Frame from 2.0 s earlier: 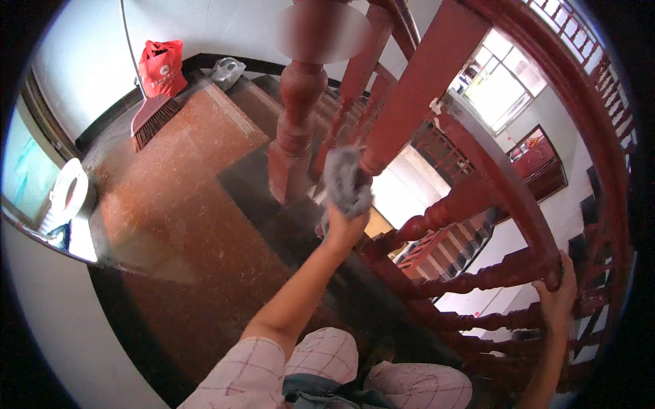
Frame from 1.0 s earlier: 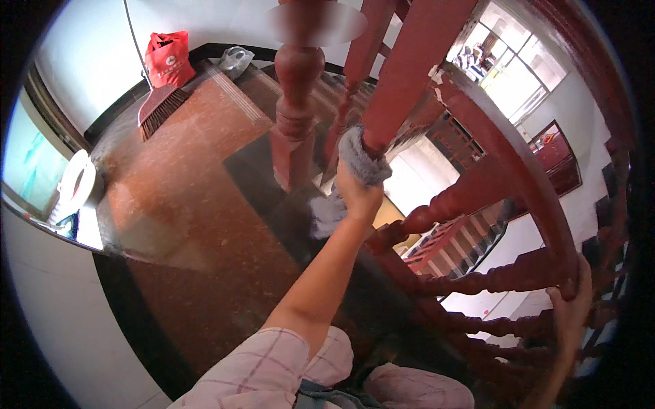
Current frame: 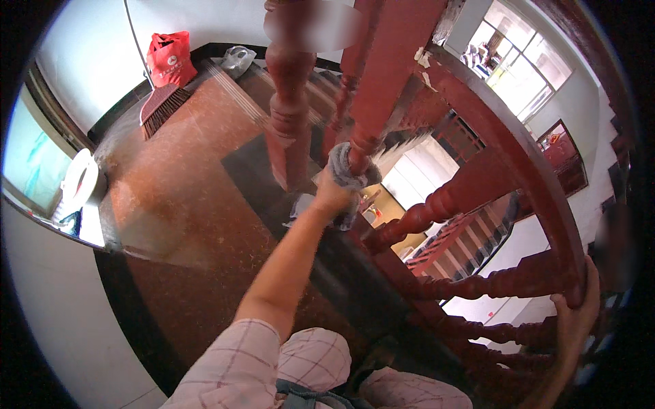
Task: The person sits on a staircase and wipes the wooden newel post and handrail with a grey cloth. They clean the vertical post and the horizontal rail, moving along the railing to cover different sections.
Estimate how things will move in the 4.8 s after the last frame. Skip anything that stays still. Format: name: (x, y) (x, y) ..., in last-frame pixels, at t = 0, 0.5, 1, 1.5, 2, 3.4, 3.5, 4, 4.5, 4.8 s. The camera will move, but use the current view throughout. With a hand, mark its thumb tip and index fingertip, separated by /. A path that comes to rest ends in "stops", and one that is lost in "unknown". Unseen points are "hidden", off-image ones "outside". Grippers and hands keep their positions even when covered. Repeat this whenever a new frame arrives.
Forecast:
grey cloth: (344, 179) (325, 179) (325, 159) (321, 208) (324, 228) (318, 251) (314, 255) (333, 245) (332, 239) (348, 235)
left hand: (366, 174)/(356, 153) (367, 183)/(340, 159) (335, 153)/(337, 142) (332, 165)/(339, 166) (325, 207)/(323, 207) (357, 235)/(359, 230) (346, 245)/(348, 238) (321, 226)/(328, 222) (336, 228)/(338, 222) (371, 221)/(358, 200)
right hand: (560, 305)/(587, 260) (557, 304)/(586, 261) (560, 303)/(587, 260) (563, 303)/(593, 263) (574, 301)/(602, 266) (583, 309)/(607, 279) (581, 309)/(606, 279) (581, 303)/(603, 275) (573, 296)/(596, 260) (567, 295)/(594, 259)

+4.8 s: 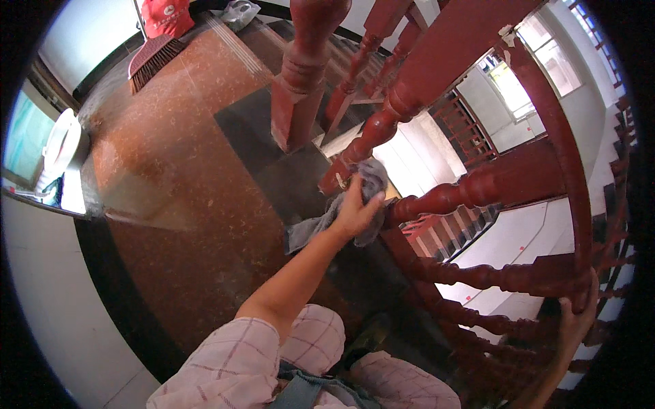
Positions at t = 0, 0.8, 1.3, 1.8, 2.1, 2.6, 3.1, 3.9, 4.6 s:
grey cloth: (353, 207) (336, 219) (341, 224) (355, 209) (348, 216) (361, 291) (286, 238) (321, 201) (291, 209)
left hand: (379, 194)/(368, 169) (397, 182)/(394, 192) (348, 213)/(351, 212) (396, 182)/(395, 187) (376, 197)/(372, 188) (343, 254)/(357, 252) (235, 237)/(249, 222) (289, 218)/(288, 213) (266, 216)/(262, 212)
right hand: (563, 298)/(591, 270) (566, 300)/(593, 273) (567, 303)/(593, 274) (567, 297)/(593, 271) (560, 290)/(591, 265) (383, 308)/(388, 279) (335, 236)/(340, 218) (349, 188)/(353, 174) (331, 170)/(333, 157)

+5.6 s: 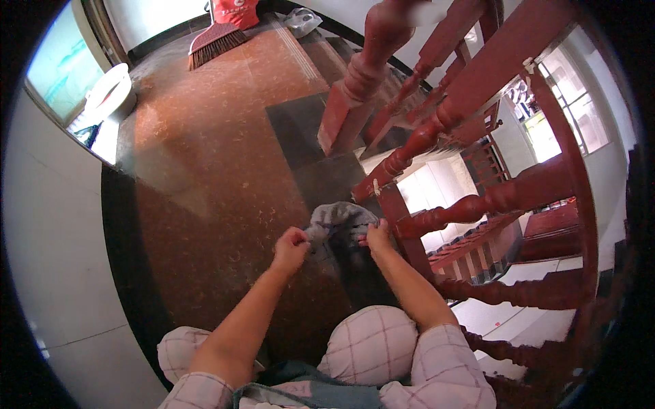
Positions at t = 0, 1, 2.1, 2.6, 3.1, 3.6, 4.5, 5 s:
grey cloth: (340, 222) (340, 222) (320, 223) (313, 225) (318, 155) (313, 129) (373, 48) (401, 61)
left hand: (306, 244)/(304, 239) (319, 250)/(314, 246) (313, 253)/(307, 250) (280, 212)/(280, 203) (309, 193)/(313, 164) (216, 133)/(226, 118) (390, 32)/(403, 22) (358, 39)/(390, 43)
right hand: (369, 222)/(371, 220) (374, 202)/(372, 202) (335, 198)/(337, 188) (355, 219)/(358, 205) (322, 157)/(338, 127) (396, 117)/(402, 108) (437, 30)/(418, 32) (380, 56)/(404, 56)

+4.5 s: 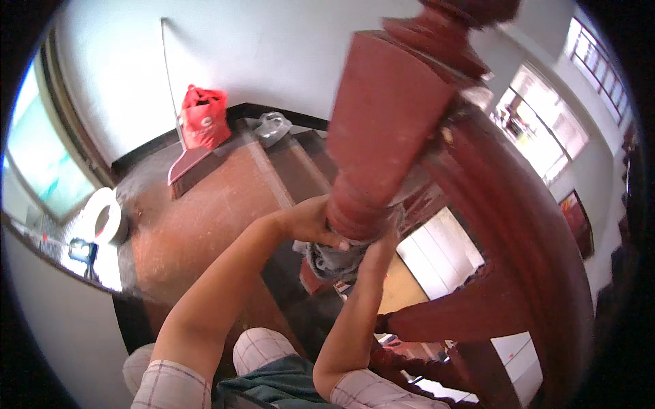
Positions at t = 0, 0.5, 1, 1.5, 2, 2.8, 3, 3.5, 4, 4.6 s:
grey cloth: (333, 258) (361, 258) (345, 249) (340, 258) (343, 221) (366, 223) (354, 234) (344, 240) (346, 208) (378, 220)
left hand: (346, 250)/(361, 215) (318, 246)/(351, 231) (336, 241)/(366, 222) (355, 239)/(379, 204) (320, 179)/(326, 119) (366, 177)/(376, 142) (336, 177)/(364, 142) (341, 197)/(376, 155) (300, 139)/(313, 118) (386, 224)/(384, 145)
right hand: (398, 214)/(381, 204) (341, 255)/(365, 245) (390, 238)/(385, 229) (335, 257)/(364, 257) (429, 283)/(433, 254) (395, 220)/(407, 224) (334, 216)/(384, 237) (389, 235)/(418, 235) (468, 265)/(474, 233) (470, 193)/(460, 187)

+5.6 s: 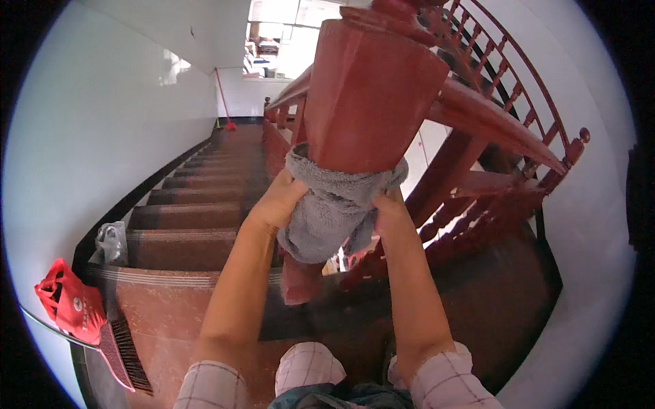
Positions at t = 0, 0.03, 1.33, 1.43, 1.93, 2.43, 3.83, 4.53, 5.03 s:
grey cloth: (330, 207) (332, 208) (330, 235) (327, 236) (314, 234) (342, 294) (336, 246) (328, 277) (291, 257)
left hand: (315, 187)/(315, 155) (316, 194)/(319, 163) (331, 210)/(281, 169) (315, 211)/(272, 173) (263, 204)/(265, 188) (312, 320)/(308, 305) (318, 255)/(296, 239) (339, 306)/(327, 295) (308, 262)/(282, 226)
right hand: (369, 185)/(372, 164) (371, 183)/(371, 164) (336, 220)/(340, 194) (335, 218)/(337, 195) (329, 228)/(330, 197) (365, 271)/(360, 262) (345, 232)/(355, 203) (324, 272)/(330, 248) (329, 239)/(321, 229)

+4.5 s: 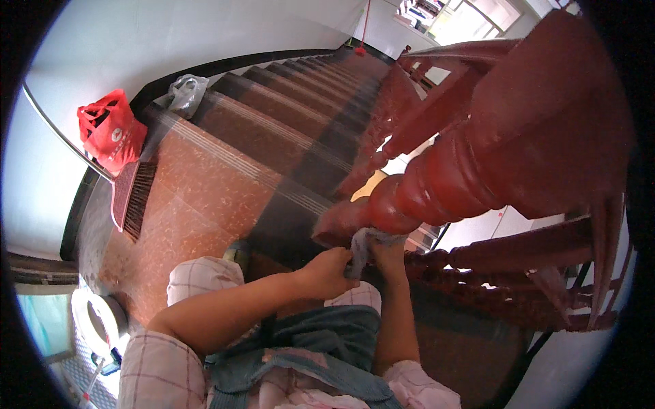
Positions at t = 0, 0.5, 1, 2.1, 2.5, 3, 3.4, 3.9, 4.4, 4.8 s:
grey cloth: (366, 245) (347, 204) (377, 224) (341, 221) (338, 238) (350, 225) (352, 222) (361, 223) (342, 229) (343, 247)
left hand: (357, 283)/(354, 263) (361, 221)/(361, 170) (382, 238)/(397, 201) (363, 237)/(363, 206) (336, 237)/(328, 217) (371, 222)/(363, 193) (365, 212)/(373, 191) (369, 204)/(364, 174) (358, 236)/(339, 200) (328, 225)/(332, 226)
right hand: (366, 238)/(387, 218) (394, 211)/(392, 195) (421, 210)/(403, 193) (393, 232)/(387, 213) (379, 243)/(375, 234) (433, 244)/(425, 227) (402, 238)/(402, 223) (420, 217)/(411, 201) (376, 248)/(398, 235) (391, 261)/(398, 253)

